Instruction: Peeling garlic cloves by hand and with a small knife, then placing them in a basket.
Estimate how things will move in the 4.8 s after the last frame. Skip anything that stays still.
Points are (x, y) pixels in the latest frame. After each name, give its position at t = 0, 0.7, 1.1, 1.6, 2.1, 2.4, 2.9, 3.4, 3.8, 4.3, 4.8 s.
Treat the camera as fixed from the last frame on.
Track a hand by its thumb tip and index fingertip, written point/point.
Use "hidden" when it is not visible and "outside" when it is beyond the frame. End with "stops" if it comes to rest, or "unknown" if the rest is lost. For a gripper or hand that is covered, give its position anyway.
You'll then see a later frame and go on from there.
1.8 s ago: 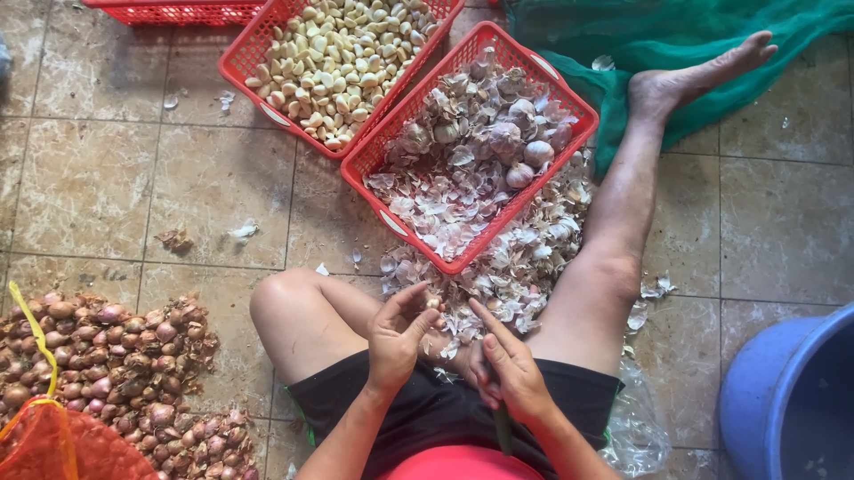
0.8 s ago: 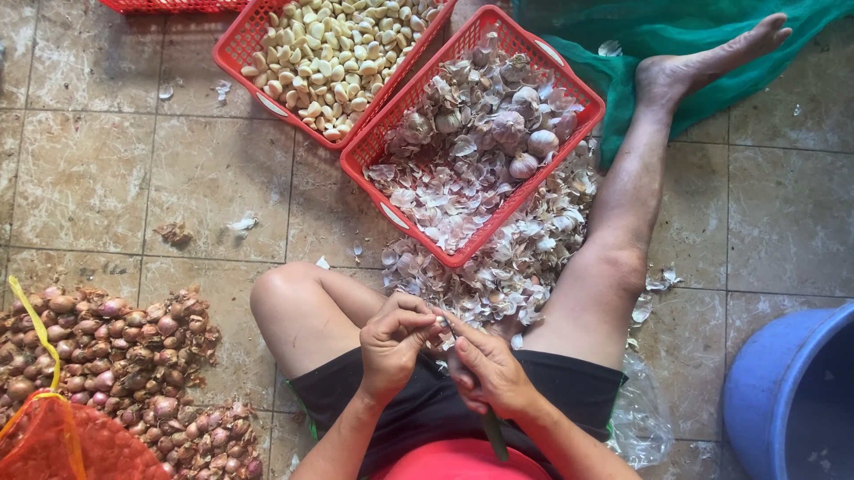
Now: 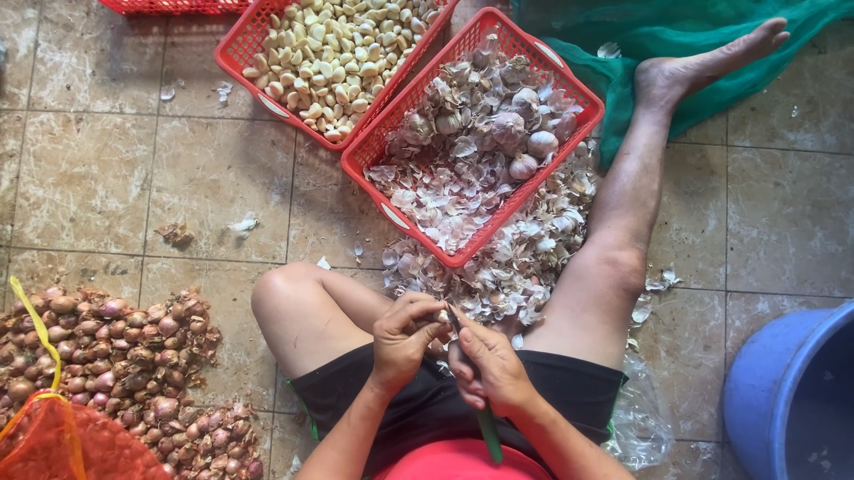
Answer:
small green-handled knife: (475, 387) (488, 382) (476, 390) (491, 373) (474, 367) (476, 357) (477, 367) (476, 368) (481, 376) stops
garlic clove: (442, 316) (429, 306) (439, 313) (419, 307) (444, 320) (447, 323) (440, 320) (436, 320) (439, 325) (435, 316) (432, 311)
left hand: (447, 325)/(444, 306) (435, 312)/(431, 298) (438, 319)/(436, 310) (420, 313)/(412, 302) (438, 327)/(438, 312) (428, 314)/(437, 307) (439, 315)/(442, 314) (441, 322)/(440, 315) (442, 326)/(443, 316) (437, 321)/(435, 306) (436, 321)/(429, 296)
right hand: (460, 334)/(439, 306) (467, 333)/(460, 290) (450, 345)/(442, 302) (482, 315)/(476, 284) (449, 327)/(448, 325) (449, 331)/(452, 322) (451, 344)/(445, 304) (451, 343)/(440, 305) (462, 324)/(443, 308) (458, 343)/(439, 304) (463, 343)/(449, 297)

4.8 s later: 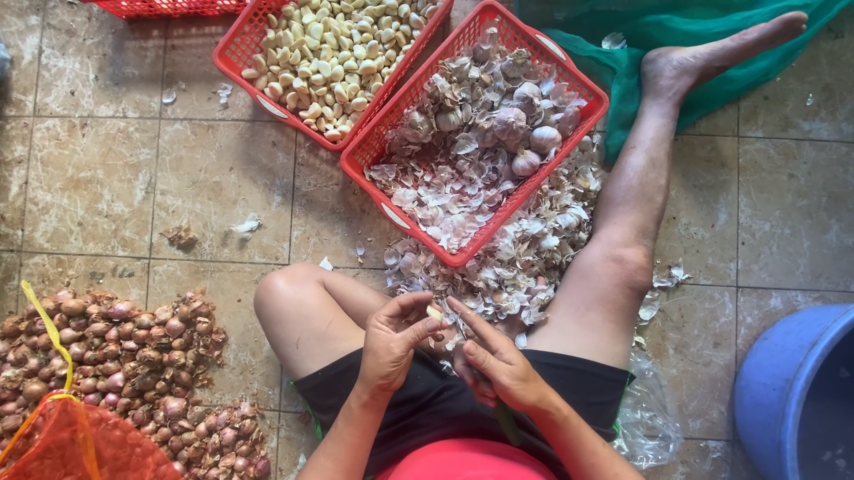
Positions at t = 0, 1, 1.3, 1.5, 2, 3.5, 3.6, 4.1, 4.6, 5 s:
small green-handled knife: (488, 381) (481, 387) (490, 380) (483, 385) (481, 385) (501, 365) (501, 364) (499, 363) (496, 375) (499, 378)
garlic clove: hidden hidden hidden hidden hidden hidden hidden (449, 273) (453, 288) (459, 299)
left hand: (438, 322)/(431, 297) (436, 323)/(432, 306) (432, 318)/(429, 301) (438, 321)/(437, 304) (437, 317)/(433, 306) (344, 145)/(355, 134) (379, 198)/(388, 176) (449, 279)/(447, 268) (456, 299)/(453, 292) (460, 305)/(460, 297)
right hand: (465, 345)/(451, 298) (454, 347)/(438, 306) (465, 334)/(457, 290) (453, 351)/(439, 300) (453, 341)/(438, 301) (484, 316)/(478, 285) (487, 316)/(481, 285) (483, 316)/(471, 280) (475, 331)/(462, 288) (477, 333)/(462, 288)

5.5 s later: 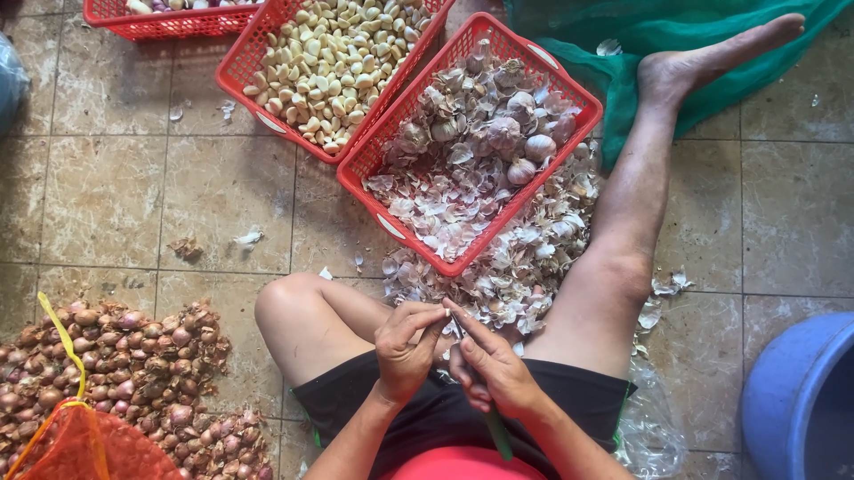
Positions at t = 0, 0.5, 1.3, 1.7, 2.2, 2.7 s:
garlic clove: (444, 313) (432, 301) (439, 310) (437, 315) (440, 314) (433, 301)
left hand: (445, 318)/(445, 313) (430, 307)/(426, 285) (444, 317)/(435, 308) (441, 319)/(433, 309) (444, 322)/(434, 312) (428, 299)/(433, 295)

